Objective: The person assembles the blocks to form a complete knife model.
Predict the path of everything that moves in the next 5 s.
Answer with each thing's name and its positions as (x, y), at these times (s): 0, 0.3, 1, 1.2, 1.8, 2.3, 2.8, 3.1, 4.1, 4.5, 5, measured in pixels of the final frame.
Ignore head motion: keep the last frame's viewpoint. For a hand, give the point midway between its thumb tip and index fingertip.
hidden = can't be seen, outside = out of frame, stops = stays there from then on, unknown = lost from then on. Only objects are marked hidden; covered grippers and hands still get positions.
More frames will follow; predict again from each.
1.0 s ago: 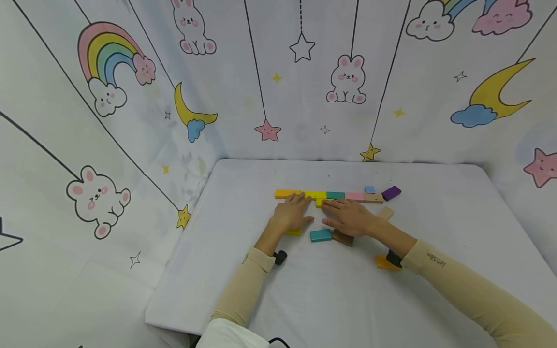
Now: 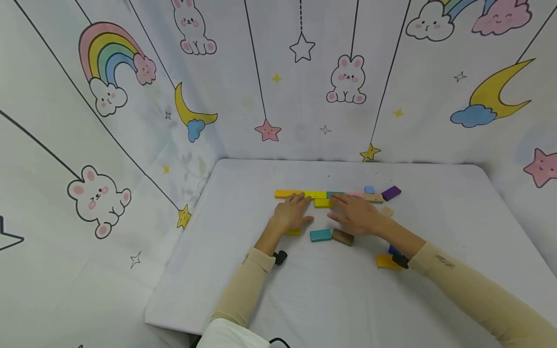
purple rectangular block: (392, 192) (392, 192) (391, 192) (392, 192) (394, 195) (397, 200) (395, 203) (392, 204) (375, 210) (370, 210) (363, 209)
pale natural wood block: (386, 213) (386, 213) (386, 213) (386, 213) (386, 213) (386, 213) (386, 213) (382, 218) (375, 222) hidden hidden
right hand: (332, 207) (349, 201) (389, 197) (391, 198) (394, 205) (396, 209) (395, 214) (392, 216) (378, 222) (372, 222) (364, 221)

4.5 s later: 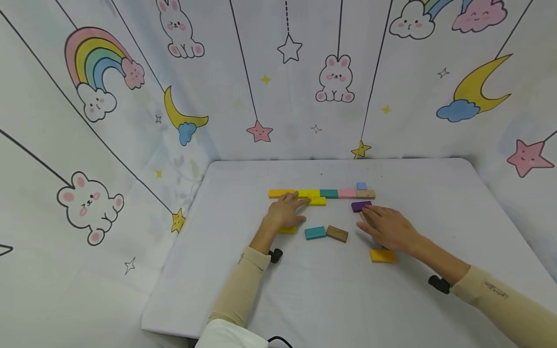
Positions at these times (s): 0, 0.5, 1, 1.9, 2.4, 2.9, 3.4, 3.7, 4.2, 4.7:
purple rectangular block: (361, 206) (355, 205) (351, 204) (343, 202) (338, 202) stops
right hand: (364, 218) (357, 217) (352, 217) (343, 215) (339, 216) (335, 215) (333, 216) (332, 215) (334, 216) (332, 235)

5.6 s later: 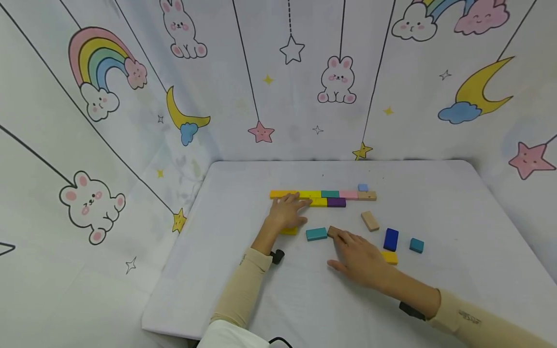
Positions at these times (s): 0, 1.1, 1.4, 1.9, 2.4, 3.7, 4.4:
dark brown wooden block: (338, 234) (343, 224) (347, 220) (351, 216) (356, 211) (356, 204) (355, 202)
right hand: (333, 250) (341, 240) (345, 235) (347, 231) (352, 225) (350, 215) (349, 213)

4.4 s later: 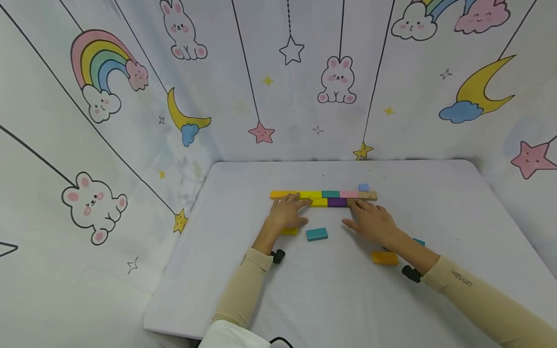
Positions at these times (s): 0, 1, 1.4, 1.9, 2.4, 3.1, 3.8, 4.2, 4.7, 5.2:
small light blue cube: (363, 188) (363, 188) (363, 188) (364, 187) (366, 186) (377, 185) (384, 186) (389, 190) (390, 197) (389, 199)
right hand: (350, 213) (349, 210) (358, 198) (361, 194) (365, 192) (373, 190) (380, 193) (384, 200) (388, 206) (387, 209)

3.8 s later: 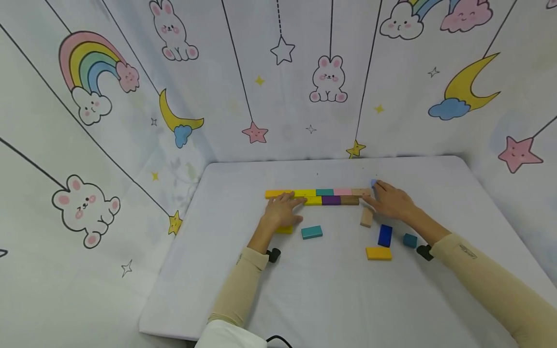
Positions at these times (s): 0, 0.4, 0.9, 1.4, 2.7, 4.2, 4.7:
small light blue cube: (376, 184) (381, 187) (382, 194) (381, 196) (371, 202) (364, 200) (364, 200)
right hand: (372, 191) (376, 197) (380, 203) (379, 206) (373, 211) (365, 208) (368, 212)

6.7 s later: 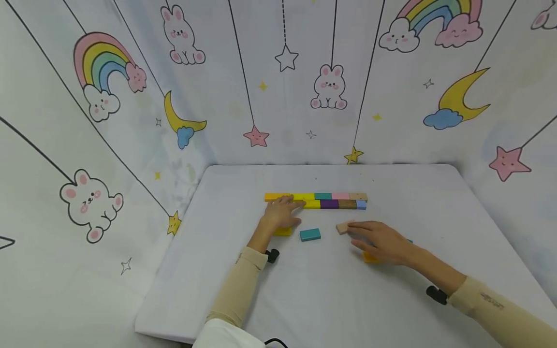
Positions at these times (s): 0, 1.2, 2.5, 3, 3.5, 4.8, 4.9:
pale natural wood block: (346, 227) (325, 219) (314, 213) stops
right hand: (353, 237) (329, 229) (318, 222) (314, 219) (314, 219) (317, 244) (318, 244)

